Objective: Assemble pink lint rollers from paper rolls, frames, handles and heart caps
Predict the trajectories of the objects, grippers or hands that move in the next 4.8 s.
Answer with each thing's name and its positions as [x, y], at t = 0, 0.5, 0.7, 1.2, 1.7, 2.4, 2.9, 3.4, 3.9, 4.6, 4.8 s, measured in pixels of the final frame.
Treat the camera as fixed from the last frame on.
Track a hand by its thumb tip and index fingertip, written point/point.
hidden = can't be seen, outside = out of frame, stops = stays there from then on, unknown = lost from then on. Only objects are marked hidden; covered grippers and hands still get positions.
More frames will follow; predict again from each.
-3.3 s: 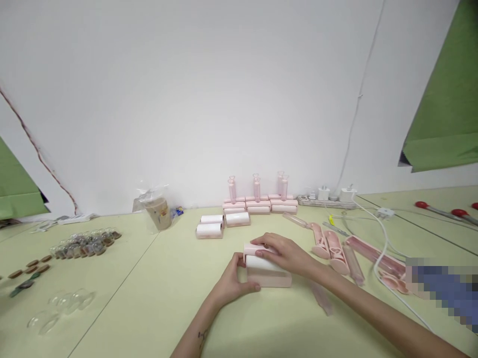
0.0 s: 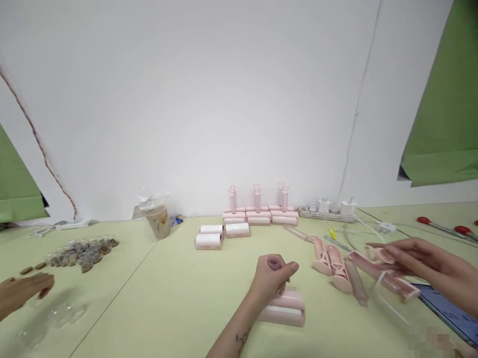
pink heart cap: [379, 255] [272, 247] [274, 251] [275, 255] [276, 253] [275, 249] [274, 253] [279, 256] [275, 252] [278, 261] [279, 259]
left hand: [298, 263]/[284, 276] [257, 243]/[283, 277] [258, 242]/[278, 272] [260, 245]/[279, 275] [261, 246]/[284, 278] [277, 249]/[286, 271] [263, 253]/[283, 282] [272, 250]/[279, 280] unknown
right hand: [384, 247]/[381, 250] [272, 254]/[270, 228] [273, 260]/[268, 243] [268, 261]/[269, 262] [272, 255]/[280, 272] [271, 254]/[276, 266] [261, 258]/[271, 264] [257, 258]/[253, 276] [255, 263]/[247, 278] [259, 270]/[242, 276] [264, 273]/[244, 271]

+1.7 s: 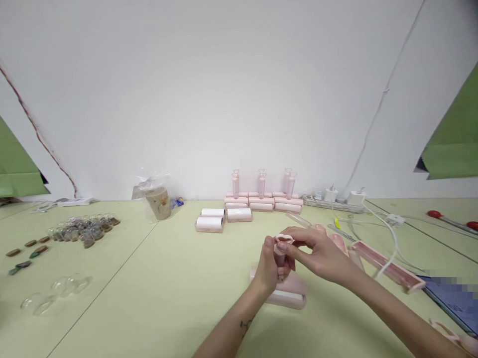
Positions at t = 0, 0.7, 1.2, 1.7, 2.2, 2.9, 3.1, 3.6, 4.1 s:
pink roller head with white paper roll: [287, 289] [286, 285] [289, 291] [289, 295] [289, 296] [290, 299] [289, 292] [287, 292] [289, 296]
translucent pink roller cover: [286, 301] [286, 298] [288, 303] [287, 307] [288, 309] [289, 312] [288, 304] [285, 304] [288, 311]
left hand: [266, 232]/[288, 265] [285, 237]/[290, 258] [269, 240]/[286, 269] [278, 237]/[282, 267] unknown
right hand: [279, 242]/[286, 260] [278, 241]/[281, 254] [267, 245]/[277, 252] [263, 244]/[257, 263] [259, 249]/[250, 264] [263, 257]/[245, 261] [269, 260]/[247, 256] [268, 256]/[262, 268] [265, 251]/[248, 239]

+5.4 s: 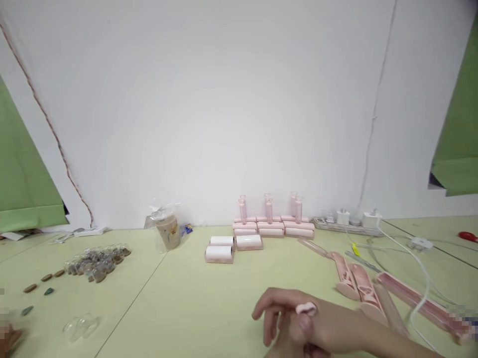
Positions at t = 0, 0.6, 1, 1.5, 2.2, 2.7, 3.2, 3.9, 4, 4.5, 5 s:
pink roller head with white paper roll: hidden hidden outside outside outside [280, 238] [275, 240] stops
translucent pink roller cover: hidden hidden hidden outside outside [280, 245] [275, 246] stops
translucent pink handle tube: hidden hidden [310, 341] [315, 352] [308, 337] [280, 228] [273, 223] stops
pink heart cap: [305, 310] [308, 313] [309, 315] [313, 314] [304, 308] [276, 217] [272, 209] stops
white paper roll: [219, 253] [219, 253] [219, 253] [219, 253] [219, 253] [219, 253] [221, 258] [323, 325] [327, 316] [330, 348] outside
translucent pink roller cover: [219, 260] [219, 260] [219, 260] [219, 260] [219, 260] [219, 260] [220, 265] [280, 297] [264, 280] [253, 290] [253, 290]
round pink end plug: hidden hidden hidden hidden hidden hidden hidden [298, 306] [303, 299] [296, 326] [299, 328]
round pink end plug: hidden hidden hidden hidden hidden hidden hidden [305, 322] [310, 313] [310, 344] outside

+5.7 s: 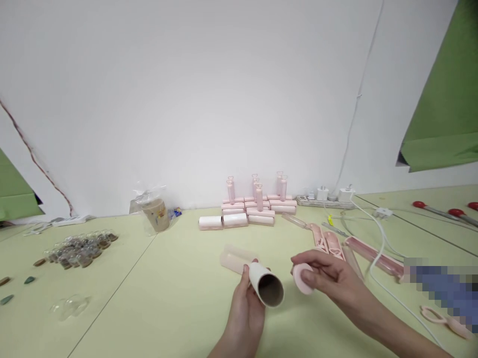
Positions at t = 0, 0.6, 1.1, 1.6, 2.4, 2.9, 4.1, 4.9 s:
white paper roll: [265, 284] [279, 301] [260, 303] [263, 309] [264, 311] [263, 311] [280, 316] [266, 298]
round pink end plug: [302, 278] [289, 314] [260, 336] [263, 345] hidden hidden hidden hidden
pink roller frame: [375, 259] [375, 259] [375, 259] [344, 252] [299, 241] [303, 240] [297, 311] [279, 293]
left hand: [247, 264]/[260, 263] [261, 277]/[277, 283] [253, 265]/[266, 279] [264, 273]/[272, 285] [257, 270]/[277, 293] [251, 267]/[273, 287] [298, 356]/[288, 299] [261, 277]/[247, 245]
right hand: [297, 271]/[289, 263] [283, 304]/[269, 288] [308, 240]/[300, 236] unknown

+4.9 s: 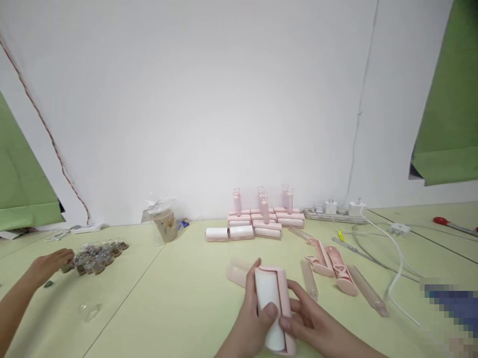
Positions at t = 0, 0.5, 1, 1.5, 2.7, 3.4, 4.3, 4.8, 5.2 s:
white paper roll: [270, 309] [264, 285] [270, 300] [280, 311] [282, 313] [284, 313] [284, 315] [282, 319] [285, 316]
translucent pink roller cover: [239, 272] [267, 302] [272, 307] [282, 319] [283, 319] [283, 320] [283, 321] stops
pink roller frame: [285, 306] [262, 273] [269, 288] [280, 299] [281, 300] [287, 301] [286, 303] [284, 307] [287, 305]
translucent pink handle tube: [309, 278] [309, 278] [309, 278] [293, 262] [277, 277] [276, 272] [280, 278] [277, 286] [278, 285]
left hand: [266, 289]/[253, 257] [259, 310]/[247, 274] [260, 310]/[253, 286] [270, 321]/[262, 290] [279, 287]/[261, 243] [293, 272]/[286, 281] [291, 280]/[284, 273] [259, 258]/[283, 285] [272, 255]/[283, 278]
right hand: [285, 313]/[272, 284] [269, 274]/[260, 267] [288, 266]/[282, 265] [290, 262]/[285, 247] [305, 252]/[307, 251] [276, 256]/[268, 261] [272, 260]/[276, 265] [268, 259]/[263, 265] [269, 269]/[275, 288]

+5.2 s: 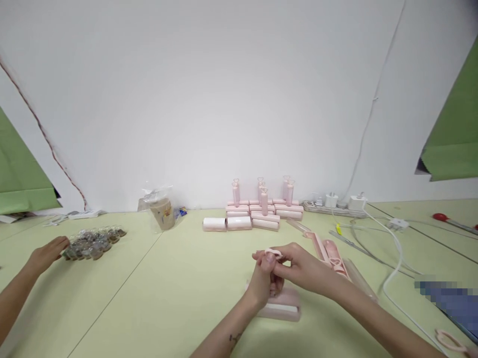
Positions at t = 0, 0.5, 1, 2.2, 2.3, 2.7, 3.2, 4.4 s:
white paper roll: [279, 308] [274, 307] [281, 234] [296, 225] stops
translucent pink roller cover: [279, 315] [274, 314] [280, 240] [295, 229] stops
pink roller frame: [282, 298] [275, 296] [285, 225] [296, 219] stops
translucent pink handle tube: [274, 278] [272, 279] [288, 210] [297, 205] stops
pink heart cap: [273, 255] [274, 256] [292, 195] [299, 191] stops
white paper roll: [214, 223] [214, 223] [214, 222] [213, 228] [213, 234] [236, 263] [253, 271] [304, 310]
translucent pink roller cover: [214, 229] [214, 229] [215, 228] [213, 234] [213, 241] [233, 271] [255, 290] [246, 262]
translucent pink handle tube: [298, 226] [298, 226] hidden hidden hidden hidden [293, 272] [299, 273]
left hand: [270, 250]/[280, 272] [255, 247]/[282, 277] [223, 226]/[201, 216] [223, 235]/[200, 226] [223, 243]/[201, 230] [241, 282]/[220, 247] [256, 289]/[241, 240] [276, 298]/[272, 275]
right hand: [266, 265]/[272, 283] [271, 269]/[267, 259] [287, 197]/[288, 196] [299, 198]/[299, 195] [304, 203]/[304, 202] [315, 206]/[317, 207] [294, 274]/[301, 277] [294, 279]/[284, 295]

